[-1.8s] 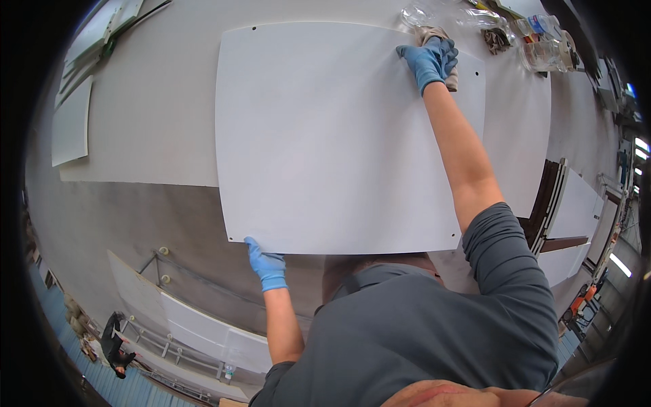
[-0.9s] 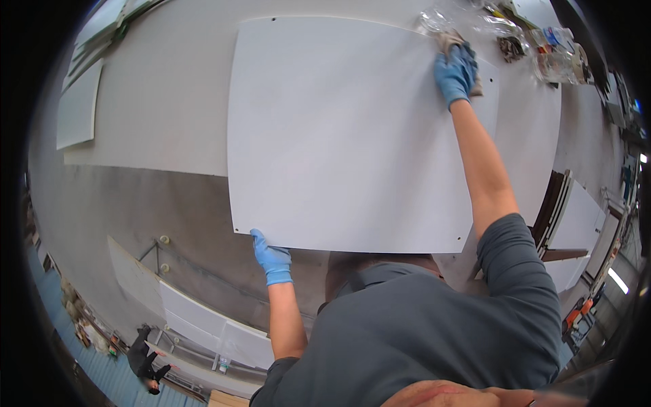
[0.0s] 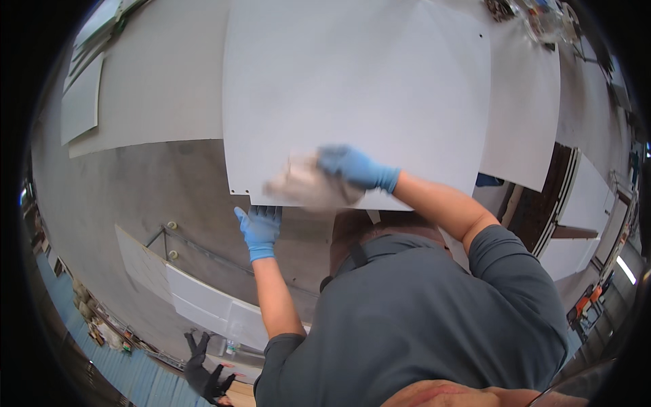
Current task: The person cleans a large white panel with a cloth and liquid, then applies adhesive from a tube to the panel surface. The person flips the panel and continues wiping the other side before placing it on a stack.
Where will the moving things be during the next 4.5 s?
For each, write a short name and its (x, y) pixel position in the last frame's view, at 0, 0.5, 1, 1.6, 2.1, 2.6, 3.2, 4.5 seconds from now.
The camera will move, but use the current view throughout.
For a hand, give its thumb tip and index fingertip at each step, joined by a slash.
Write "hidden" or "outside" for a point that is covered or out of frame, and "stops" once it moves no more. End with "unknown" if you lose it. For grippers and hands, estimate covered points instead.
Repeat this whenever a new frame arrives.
beige wiping cloth: (308, 181) (343, 100) (365, 162) (462, 96) outside (351, 186) (501, 156) (504, 177)
left hand: (233, 207)/(256, 189) (267, 195)/(283, 186) (270, 189)/(287, 182) (277, 187)/(296, 180) (282, 194)/(294, 186) (271, 205)/(277, 190) (266, 180)/(275, 177) (442, 64)/(423, 27)
right hand: (314, 168)/(307, 159) (351, 117)/(343, 108) (377, 176)/(368, 165) (445, 109)/(462, 93) (266, 17)/(262, 3) (375, 202)/(357, 195) (518, 160)/(512, 146) (517, 182)/(510, 173)

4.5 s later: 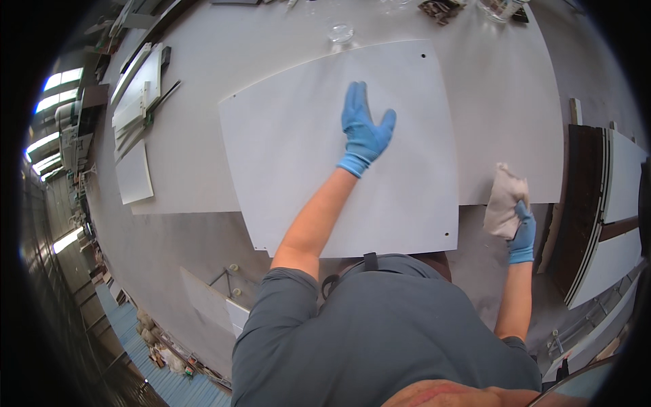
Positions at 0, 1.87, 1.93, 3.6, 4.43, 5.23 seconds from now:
beige wiping cloth: (506, 200) (225, 107) (230, 106) (346, 98) (268, 178) (248, 152)
clear plastic bottle with black cap: (341, 31) (341, 31) (341, 31) (317, 173) (248, 236) (224, 199)
left hand: (387, 112)/(355, 84) (289, 167)/(267, 158) (289, 168)/(267, 159) (320, 127)/(344, 157) (232, 196)/(267, 229) (202, 185)/(226, 182)
right hand: (520, 203)/(514, 192) (229, 106)/(232, 97) (234, 99)/(236, 94) (370, 94)/(354, 94) (278, 180)/(271, 176) (249, 178)/(250, 167)

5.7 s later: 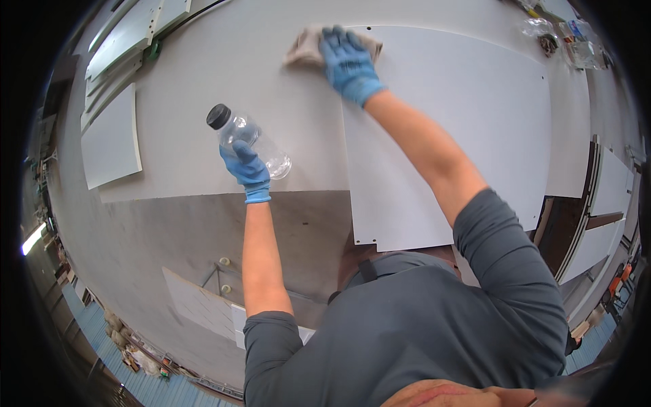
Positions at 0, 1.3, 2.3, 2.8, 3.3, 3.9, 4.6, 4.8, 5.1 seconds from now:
beige wiping cloth: (325, 47) (337, 71) (485, 51) (335, 63) (329, 54) (423, 31) (537, 121) (538, 133) (534, 59)
clear plastic bottle with black cap: (249, 142) (242, 159) stops
left hand: (237, 141)/(229, 122) (247, 164)/(223, 155) (375, 188)/(337, 174) (375, 188)/(337, 175) (375, 188)/(338, 175) (368, 191)/(332, 178) (370, 187)/(330, 175) (366, 188)/(326, 175) (361, 187)/(321, 178)
right hand: (331, 65)/(326, 42) (345, 99)/(338, 72) (472, 52)/(475, 36) (337, 78)/(331, 54) (334, 75)/(329, 50) (431, 47)/(432, 26) (536, 140)/(545, 125) (536, 152)/(546, 139) (529, 71)/(538, 62)

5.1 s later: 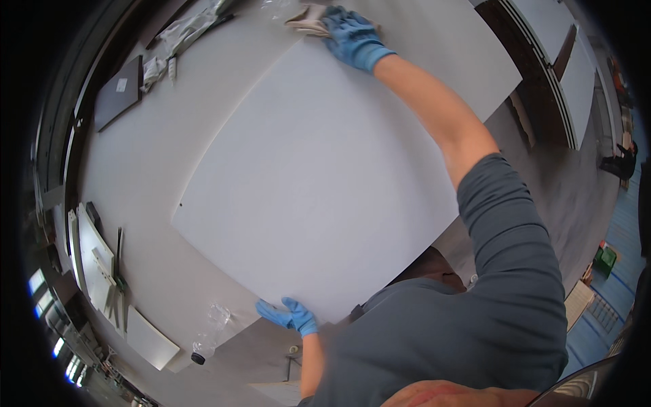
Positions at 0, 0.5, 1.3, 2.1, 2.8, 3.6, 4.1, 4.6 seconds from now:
beige wiping cloth: (320, 21) (427, 118) (461, 150) (459, 158) (453, 175) (315, 182) (282, 290) (359, 63)
left hand: (284, 296)/(263, 301) (276, 292)/(259, 294) (271, 278)/(251, 283) (271, 283)/(251, 290) (275, 286)/(255, 290) (291, 323)/(304, 307) (297, 319)/(311, 300) (313, 313)/(322, 297)
right hand: (330, 39)/(326, 18) (433, 144)/(437, 121) (455, 170)/(471, 151) (449, 189)/(459, 169) (440, 195)/(450, 175) (324, 198)/(321, 183) (304, 293)/(284, 294) (345, 72)/(355, 59)

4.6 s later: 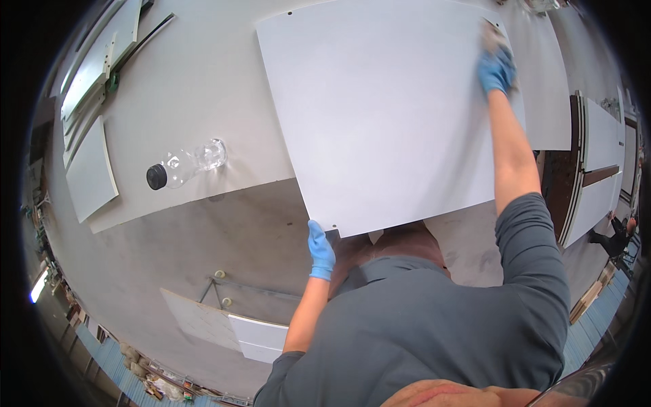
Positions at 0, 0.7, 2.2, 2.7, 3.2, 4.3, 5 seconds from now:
beige wiping cloth: (496, 49) (274, 93) (367, 4) (280, 42) (411, 181) (544, 88) (544, 88)
left hand: (308, 222)/(320, 213) (306, 223)/(321, 213) (317, 224)/(331, 218) (316, 222)/(329, 215) (300, 221)/(314, 210) (419, 45)/(388, 28) (428, 47)/(395, 29)
right hand: (485, 45)/(493, 46) (290, 109)/(274, 93) (332, 21)/outside (294, 59)/(287, 40) (422, 202)/(415, 185) (495, 23)/(499, 10) outside

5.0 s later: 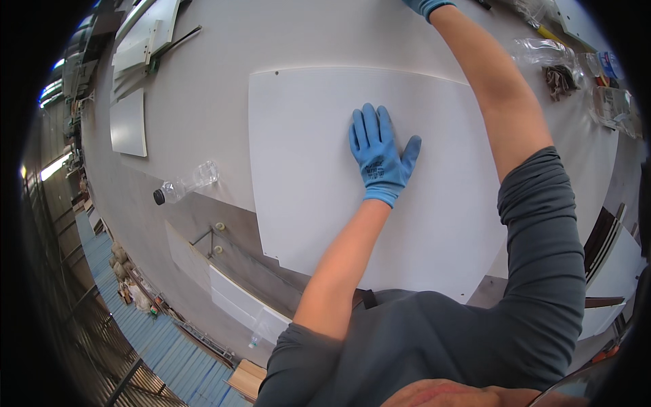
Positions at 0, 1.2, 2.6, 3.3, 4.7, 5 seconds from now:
small white adhesive tube: hidden (297, 176) (291, 165) (242, 184) stops
left hand: (415, 138)/(381, 110) (324, 177)/(351, 178) (296, 176)/(306, 170) (250, 157)/(256, 151) stops
right hand: outside (338, 153)/(377, 115) (332, 155)/(325, 155) (291, 176)/(287, 172) stops

